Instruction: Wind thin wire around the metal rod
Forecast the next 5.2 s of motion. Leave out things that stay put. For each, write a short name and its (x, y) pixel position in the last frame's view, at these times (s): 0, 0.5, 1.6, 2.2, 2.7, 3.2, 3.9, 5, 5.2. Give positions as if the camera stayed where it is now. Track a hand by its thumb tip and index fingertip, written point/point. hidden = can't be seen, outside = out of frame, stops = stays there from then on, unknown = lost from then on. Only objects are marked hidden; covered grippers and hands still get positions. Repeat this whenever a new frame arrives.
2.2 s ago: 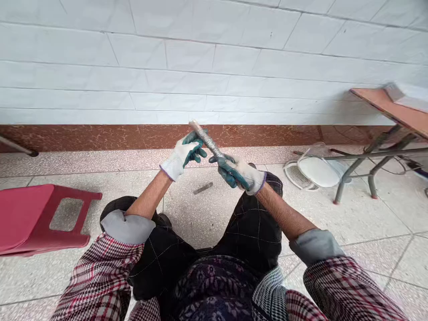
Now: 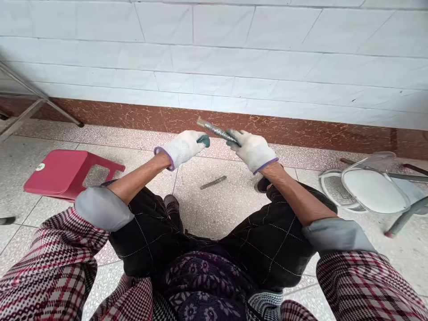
wire-wrapped metal rod: (221, 133) hidden (223, 142) (217, 138) (220, 151) (223, 139) (232, 125) (231, 128) (219, 166)

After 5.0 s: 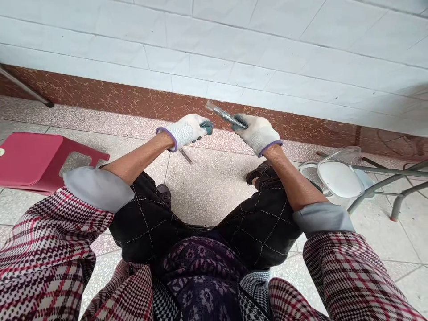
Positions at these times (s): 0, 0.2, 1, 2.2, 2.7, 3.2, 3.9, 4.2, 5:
wire-wrapped metal rod: (228, 117) (215, 155) hidden (219, 139) (220, 124) (219, 124) (228, 121) (222, 127) (219, 125)
left hand: (206, 133)/(210, 133) (199, 136)/(204, 137) (204, 141)/(211, 141) (196, 134)/(202, 133) (206, 144)/(213, 145) (208, 144)/(211, 145) (210, 137)/(214, 138) (205, 141)/(210, 141) (204, 144)/(207, 143)
right hand: (233, 132)/(231, 126) (228, 158)/(225, 154) unknown

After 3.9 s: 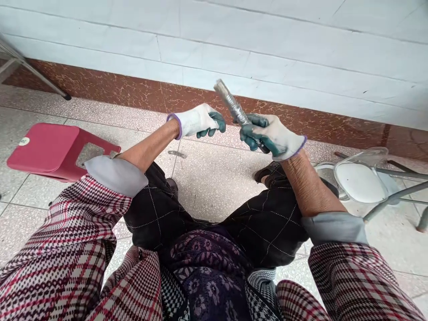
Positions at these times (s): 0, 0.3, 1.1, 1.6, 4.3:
wire-wrapped metal rod: (239, 114) (232, 121) (229, 119) (238, 123) (228, 140)
left hand: (219, 131)/(223, 132) (214, 135)/(219, 136) (213, 139)/(216, 138) (220, 136)/(224, 137) (214, 135)/(216, 134)
right hand: (238, 134)/(233, 129) (239, 132)/(239, 126) (236, 133)/(234, 126) (237, 142)/(231, 135) (237, 153)/(231, 148)

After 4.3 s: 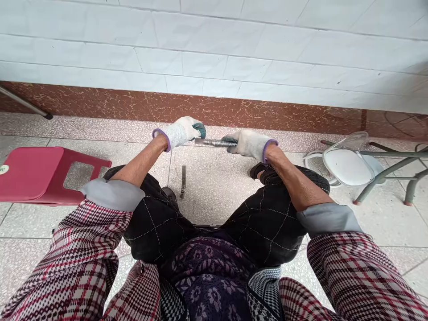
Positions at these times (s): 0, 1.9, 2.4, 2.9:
wire-wrapped metal rod: (218, 143) (223, 119) (221, 147) (221, 122)
right hand: (228, 155)/(222, 150) (229, 134)/(225, 127) (231, 153)/(228, 147) (225, 139)/(221, 135)

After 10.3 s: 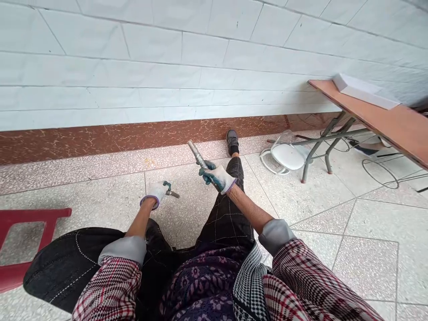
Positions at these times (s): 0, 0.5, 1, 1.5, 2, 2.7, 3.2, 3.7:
wire-wrapped metal rod: (201, 161) (202, 162) (202, 162) (209, 162) (232, 160) (190, 183) stops
darker wire-wrapped rod: (172, 193) (172, 193) (188, 182) (189, 176) (143, 143) (176, 130) (157, 149) (182, 161)
right hand: (200, 172)/(199, 166) (200, 169)/(198, 162) (201, 170)/(201, 166) (207, 171)/(206, 168) (223, 163)/(224, 163) (191, 137)/(188, 134) (176, 155)/(172, 158) (187, 155)/(184, 158)

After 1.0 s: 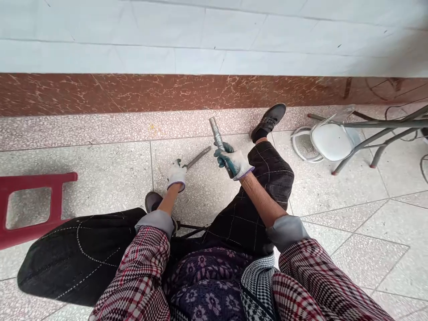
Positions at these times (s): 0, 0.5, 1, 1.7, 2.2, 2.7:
wire-wrapped metal rod: (221, 147) (229, 144) (268, 152) (211, 231) stops
darker wire-wrapped rod: (197, 159) (199, 150) (134, 114) (189, 107) (148, 146) (193, 151)
left hand: (189, 165)/(184, 162) (200, 156)/(197, 153) (129, 108)/(147, 113) (187, 126)/(188, 119) (156, 123)/(171, 118) (188, 161)/(185, 152)
right hand: (215, 151)/(216, 144) (224, 155)/(223, 149) (245, 144)/(246, 143) (210, 105)/(205, 99) (185, 141)/(178, 142) (201, 134)/(196, 137)

